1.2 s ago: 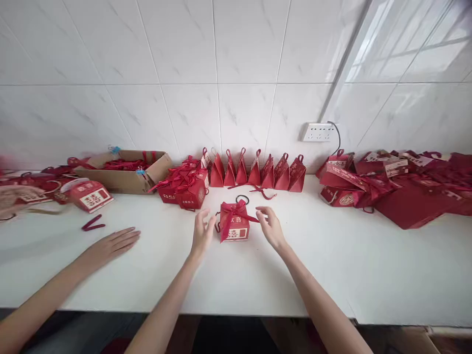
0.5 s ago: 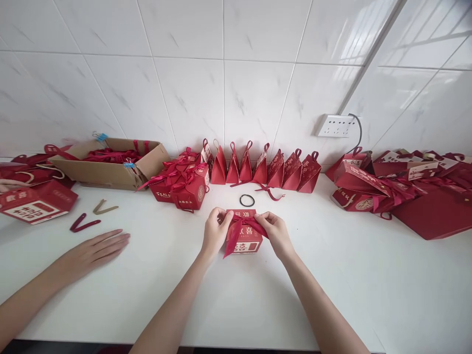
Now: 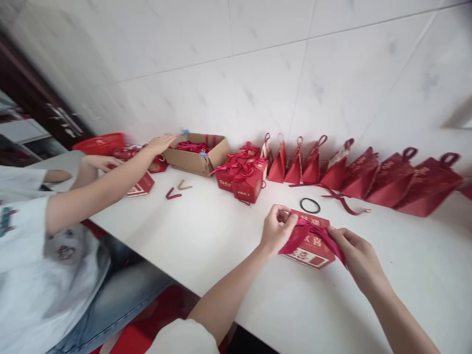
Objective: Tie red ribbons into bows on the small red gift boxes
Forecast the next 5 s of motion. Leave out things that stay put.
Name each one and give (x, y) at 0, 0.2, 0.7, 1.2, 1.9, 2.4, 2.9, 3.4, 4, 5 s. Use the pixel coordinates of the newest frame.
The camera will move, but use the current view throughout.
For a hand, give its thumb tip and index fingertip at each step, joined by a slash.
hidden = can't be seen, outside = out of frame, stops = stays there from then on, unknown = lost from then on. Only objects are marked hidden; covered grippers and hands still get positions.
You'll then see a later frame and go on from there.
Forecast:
red gift box with cream label and bow: (308, 241) (309, 241) (313, 241) (313, 241) (308, 240) (306, 234) (338, 214) (350, 215) (334, 227) (400, 249)
left hand: (295, 214)/(291, 214) (297, 215)/(286, 226) (296, 216)/(285, 228) (295, 218)/(286, 229) (291, 214)/(280, 225) (281, 207)/(277, 216) (267, 203)/(265, 207) (274, 207)/(271, 210) (364, 236)/(334, 203) outside
right hand: (325, 225)/(328, 240) (323, 227)/(333, 250) (329, 227)/(334, 242) (333, 226)/(335, 240) (327, 225)/(323, 234) (343, 229)/(332, 219) (371, 217)/(337, 211) (393, 223)/(346, 211) (347, 223)/(315, 220) outside/(436, 243)

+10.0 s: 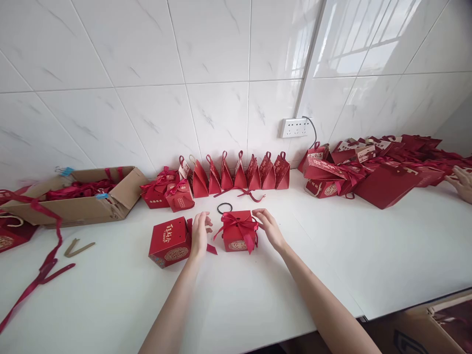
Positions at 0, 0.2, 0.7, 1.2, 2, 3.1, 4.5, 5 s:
red gift box with gold emblem and cord handles: (238, 232) (239, 232) (241, 230) (239, 227) (238, 232) (240, 235) (279, 256) outside
left hand: (204, 211)/(211, 213) (227, 213)/(226, 214) (225, 221)/(219, 236) (227, 226)/(220, 238) (238, 226)/(227, 215) (224, 220)/(226, 225) (228, 225)/(226, 225) (358, 286)/(350, 281)
right hand: (256, 211)/(252, 214) (253, 218)/(261, 229) (252, 216)/(262, 227) (236, 241)/(223, 239) (244, 250)/(238, 253) (250, 226)/(254, 221) (293, 287)/(296, 232) outside

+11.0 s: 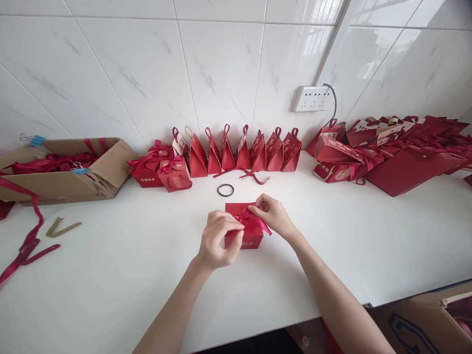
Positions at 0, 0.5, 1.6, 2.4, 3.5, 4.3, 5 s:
red gift box with gold lettering and bright bow: (244, 225) (244, 227) (237, 221) (237, 224) (235, 224) (246, 224) (375, 267)
left hand: (239, 231)/(244, 231) (233, 220)/(219, 232) unknown
right hand: (248, 206)/(257, 211) (248, 205)/(257, 211) (260, 202)/(261, 207) (249, 248)/(255, 259) (241, 239)/(243, 193) (248, 236)/(274, 195) (351, 290)/(463, 254)

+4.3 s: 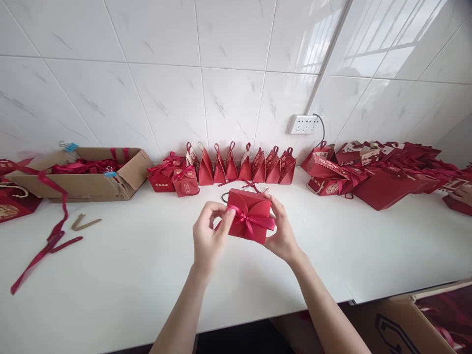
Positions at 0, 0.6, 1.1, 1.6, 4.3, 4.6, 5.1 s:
red gift box with gold lettering and bright bow: (249, 216) (340, 247) outside outside hidden hidden hidden
red gift box with cream label and bow: (186, 182) (186, 182) hidden hidden (188, 204) (225, 239) (246, 232)
left hand: (233, 212)/(231, 216) (281, 223)/(278, 227) (427, 297)/(420, 281) (409, 293)/(408, 280) (195, 213)/(174, 206) (233, 276)/(204, 247) (230, 207)/(235, 207)
right hand: (250, 231)/(270, 196) (328, 269)/(394, 236) unknown

